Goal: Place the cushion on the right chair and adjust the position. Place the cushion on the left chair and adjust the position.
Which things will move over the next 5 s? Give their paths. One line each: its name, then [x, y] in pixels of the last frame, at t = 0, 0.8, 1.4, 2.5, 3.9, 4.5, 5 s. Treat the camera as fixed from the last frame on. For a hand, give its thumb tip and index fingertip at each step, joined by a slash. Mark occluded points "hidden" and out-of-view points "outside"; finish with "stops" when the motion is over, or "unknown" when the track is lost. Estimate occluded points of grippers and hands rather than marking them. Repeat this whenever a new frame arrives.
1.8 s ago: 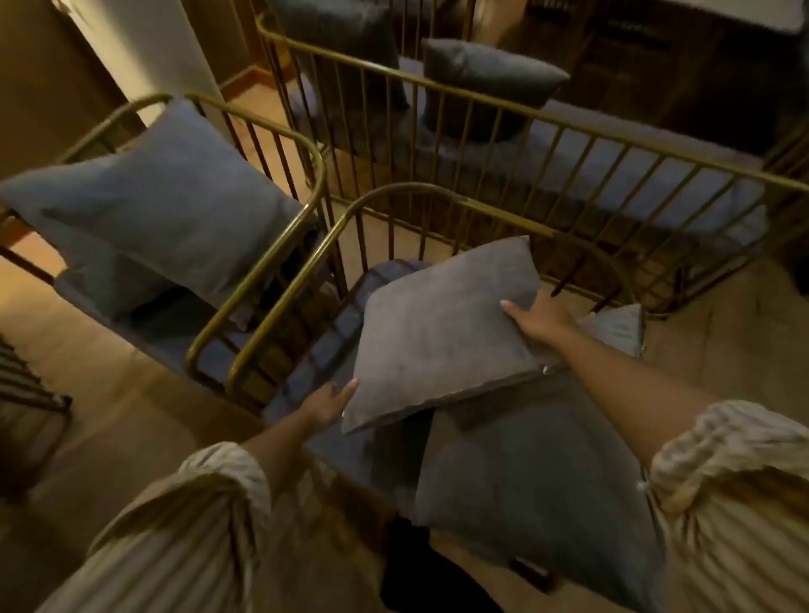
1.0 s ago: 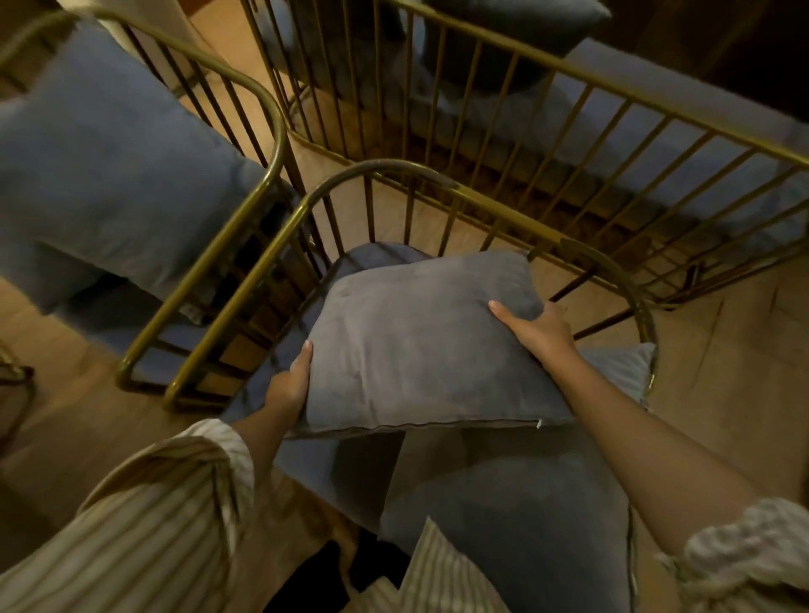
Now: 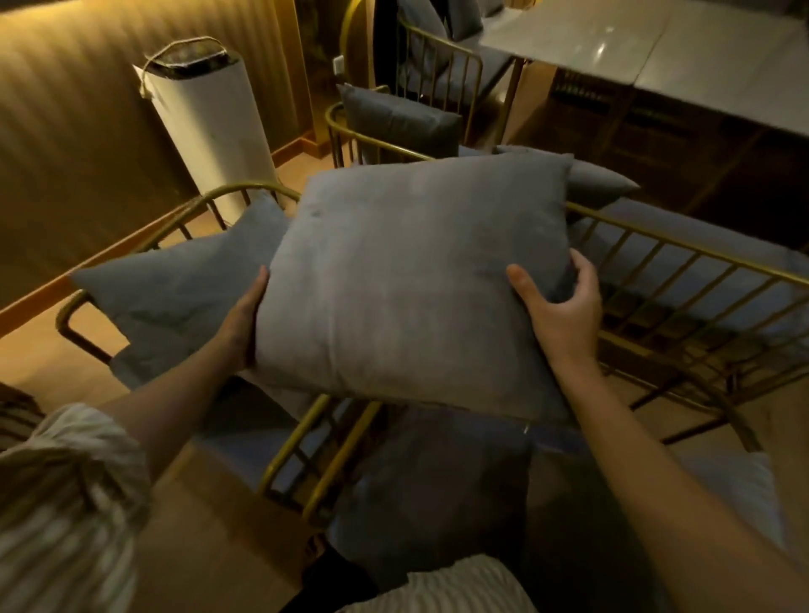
gray square cushion: [417, 284] [348, 312] [323, 293] [323, 293] [323, 293] [323, 293] [340, 309]
gray square cushion: [619, 537] [619, 537] [619, 537] [656, 588] [496, 518] [487, 525] [487, 525]
left hand: [272, 271]/[291, 280] [280, 309]/[234, 275] [445, 412]/[431, 369] [547, 509]/[555, 529] [450, 487]/[412, 467] [346, 393]/[325, 368] [259, 297]/[222, 290]
right hand: [513, 265]/[564, 245] [365, 331]/[407, 304] [583, 521]/[635, 520] outside [583, 595]/outside [503, 456]/[523, 440] [394, 300]/[429, 308]

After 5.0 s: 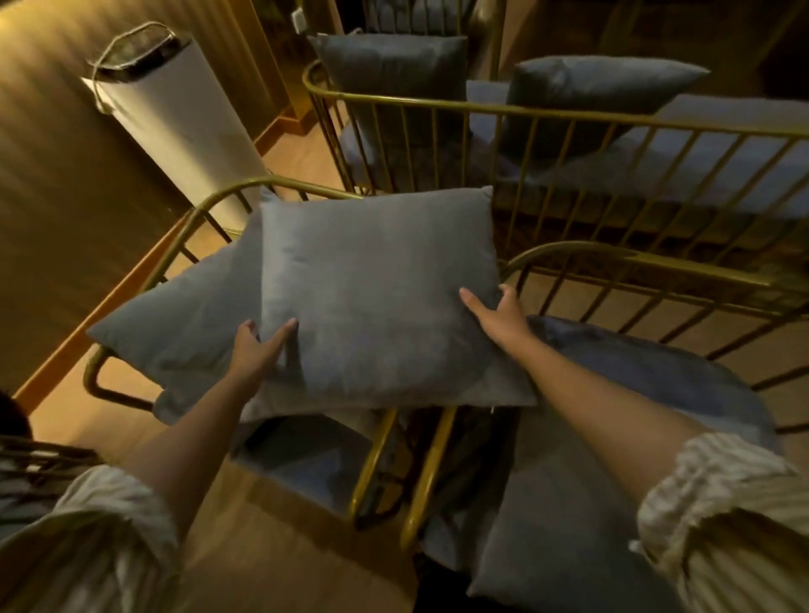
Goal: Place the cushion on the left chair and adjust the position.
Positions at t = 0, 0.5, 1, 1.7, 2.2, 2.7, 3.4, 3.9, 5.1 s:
gray square cushion: [379, 303] [395, 309] [621, 221] [689, 314] [706, 318] [716, 301] stops
gray square cushion with tag: [240, 303] [240, 303] [240, 303] [240, 303] [240, 303] [240, 303] [294, 311] [296, 312] [542, 425]
left hand: [297, 321]/[252, 320] [287, 226]/[292, 259] [528, 131]/[502, 168] [620, 261]/[576, 264] [591, 319]/[548, 304] [397, 339]/[366, 330] [276, 307]/[230, 278] [252, 274]/[219, 272] [457, 376]/[424, 348]
right hand: [458, 289]/[495, 287] [486, 252]/[497, 270] outside outside [760, 374]/[751, 385] [558, 304]/[554, 306] [364, 324]/[377, 329] [351, 309]/[394, 333] [653, 472]/[749, 440]

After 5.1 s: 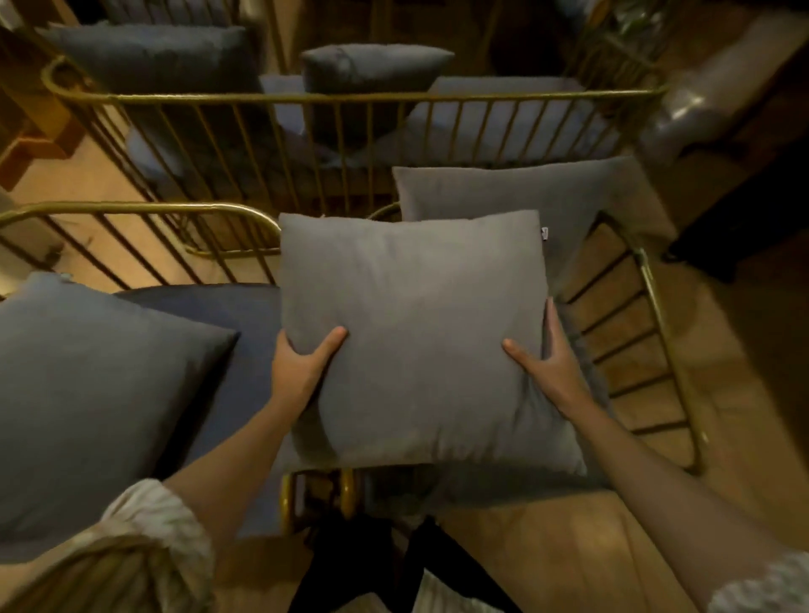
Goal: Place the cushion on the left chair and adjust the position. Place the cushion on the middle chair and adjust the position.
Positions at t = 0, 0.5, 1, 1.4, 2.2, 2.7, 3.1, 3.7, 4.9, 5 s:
gray square cushion with tag: [423, 341] [513, 377] [516, 384] [519, 378] stops
gray square cushion: [89, 398] [89, 398] [89, 398] [89, 398] [108, 412] [119, 418] [140, 413] [158, 421] [121, 414] [121, 414]
left hand: [344, 330]/[306, 323] [517, 396]/[440, 345] [464, 419]/[418, 364] [256, 432]/[204, 392] outside [9, 369]/outside outside [38, 434]/[23, 398] [290, 421]/[291, 402] [340, 410]/[338, 391]
right hand: [504, 340]/[548, 297] [535, 407]/[572, 352] [515, 401]/[556, 351] [344, 377]/[365, 326] [121, 424]/[168, 431] [129, 391]/[176, 416] [146, 371]/[188, 375] [201, 402]/[229, 401] [378, 361]/[403, 340] [446, 373]/[473, 352]

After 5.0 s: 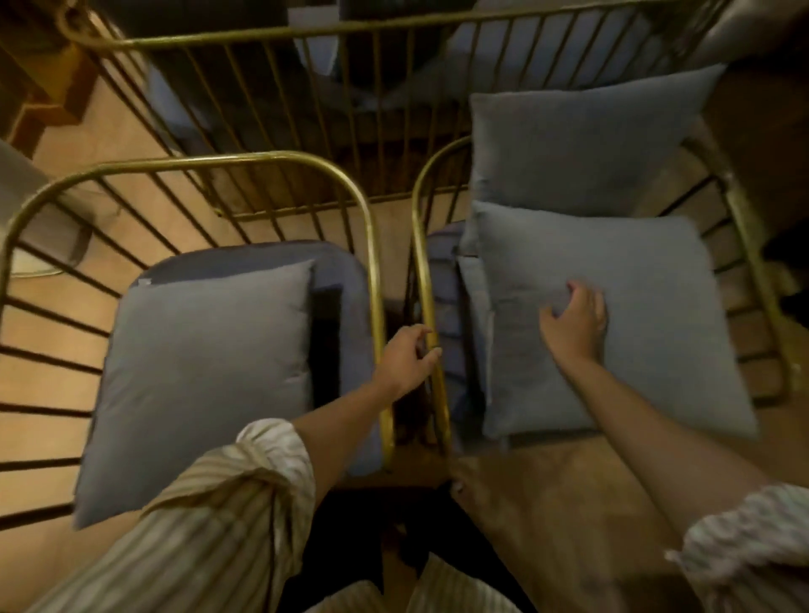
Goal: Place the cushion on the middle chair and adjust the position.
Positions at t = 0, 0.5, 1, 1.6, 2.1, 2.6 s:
gray square cushion with tag: [600, 316] [594, 322] [584, 331] [373, 278] [140, 155] [178, 193]
left hand: [437, 354]/[427, 337] [552, 276]/[485, 276] [500, 252]/[450, 279] [203, 224]/[230, 263] outside [100, 187]/[29, 170]
right hand: [543, 311]/[568, 288] [692, 298]/[706, 314] [731, 286]/[695, 315] [496, 184]/[480, 213] [202, 65]/[288, 90] [246, 154]/[290, 166]

